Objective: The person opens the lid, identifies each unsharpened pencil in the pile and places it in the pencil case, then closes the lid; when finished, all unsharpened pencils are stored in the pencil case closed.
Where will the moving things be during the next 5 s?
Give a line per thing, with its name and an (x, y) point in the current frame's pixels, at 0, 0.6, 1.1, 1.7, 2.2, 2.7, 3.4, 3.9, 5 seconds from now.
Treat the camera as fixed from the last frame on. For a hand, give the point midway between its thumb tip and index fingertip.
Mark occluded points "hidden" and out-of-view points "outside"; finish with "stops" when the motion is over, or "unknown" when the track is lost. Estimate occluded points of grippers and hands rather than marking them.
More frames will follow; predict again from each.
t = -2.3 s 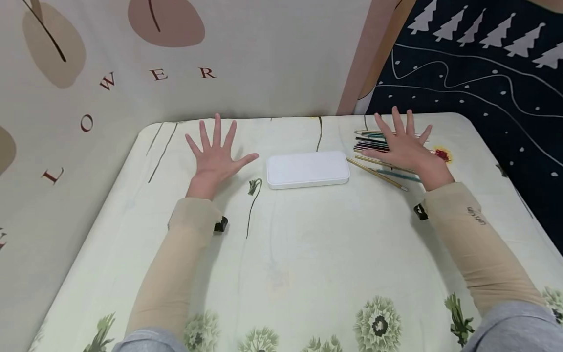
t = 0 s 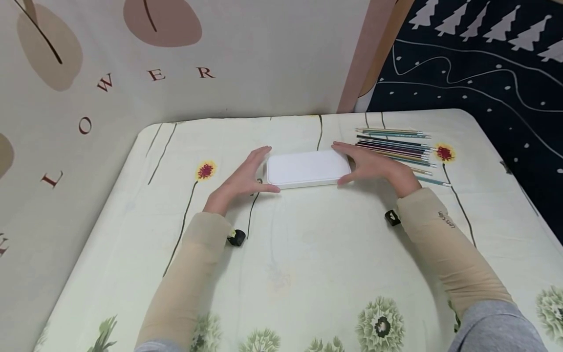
right hand: (328, 163) (327, 165) (324, 168) (324, 166) (332, 143) (336, 124) (357, 121) (381, 126) (412, 149)

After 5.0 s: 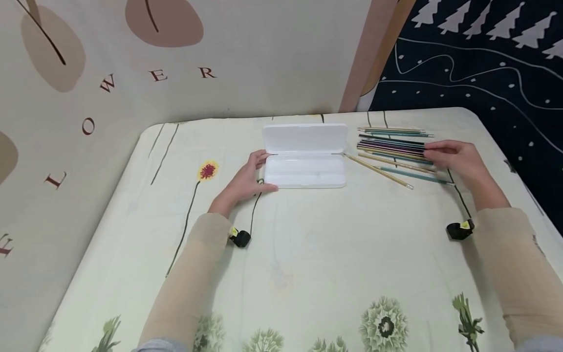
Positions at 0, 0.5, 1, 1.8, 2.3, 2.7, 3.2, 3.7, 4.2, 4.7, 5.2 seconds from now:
yellow unsharpened pencil: (397, 163) (397, 163) (397, 163) (397, 162) (398, 157) (392, 156) (378, 154) (359, 155) (339, 159) (322, 163) (313, 165)
right hand: (415, 148) (420, 157) (420, 167) (422, 165) (431, 158) (424, 154) (410, 151) (389, 149) (368, 149) (347, 152) (339, 155)

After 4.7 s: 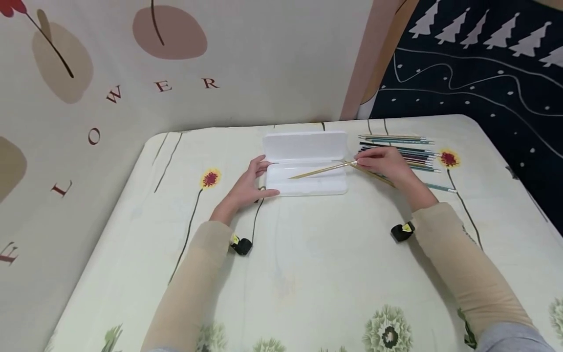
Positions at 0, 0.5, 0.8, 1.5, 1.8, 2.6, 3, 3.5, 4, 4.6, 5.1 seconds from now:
yellow unsharpened pencil: (323, 170) (314, 172) (309, 172) (306, 173) stops
right hand: (348, 159) (340, 162) (338, 163) (336, 166) (337, 165) (354, 161) (370, 158) (385, 154) (403, 152) (422, 152) (424, 160)

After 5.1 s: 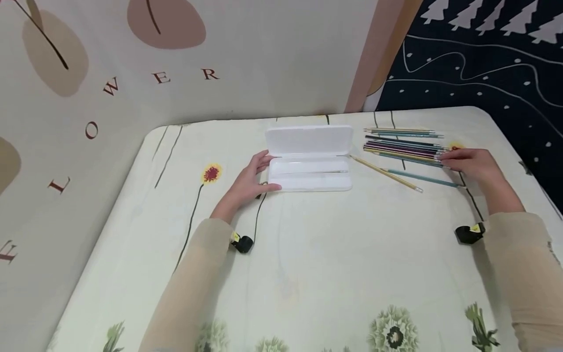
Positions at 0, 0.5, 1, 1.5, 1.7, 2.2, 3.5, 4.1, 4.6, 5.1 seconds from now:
yellow unsharpened pencil: (403, 156) (403, 156) (403, 155) (407, 147) (407, 144) (396, 147) (347, 160) (322, 163) (313, 164) (309, 165)
right hand: (433, 155) (437, 158) (439, 155) (444, 142) (445, 138) (434, 139) (378, 144) (351, 152) (341, 155) (338, 156)

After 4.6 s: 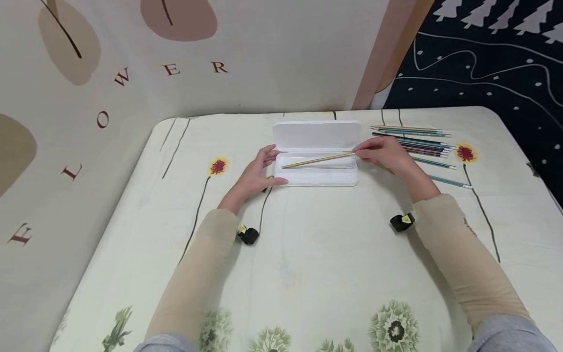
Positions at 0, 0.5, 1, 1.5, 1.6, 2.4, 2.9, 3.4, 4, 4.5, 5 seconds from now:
right hand: (348, 152) (345, 153) (349, 151) (355, 150) (357, 149) (385, 137) (417, 132) (440, 137) (443, 148) (440, 155) (441, 155)

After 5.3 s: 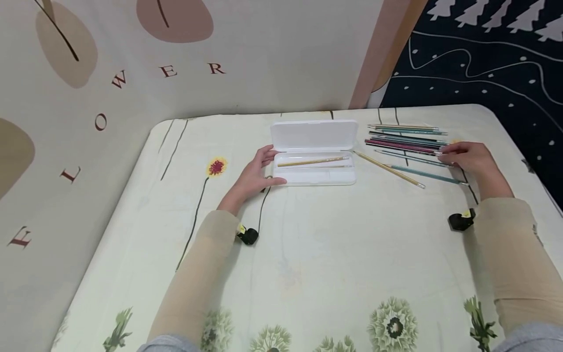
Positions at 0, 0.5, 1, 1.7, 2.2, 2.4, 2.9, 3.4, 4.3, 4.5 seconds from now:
red unsharpened pencil: (405, 149) (405, 148) (405, 148) (408, 148) (416, 142) (419, 140) (412, 144) (398, 147) (343, 154) (332, 155)

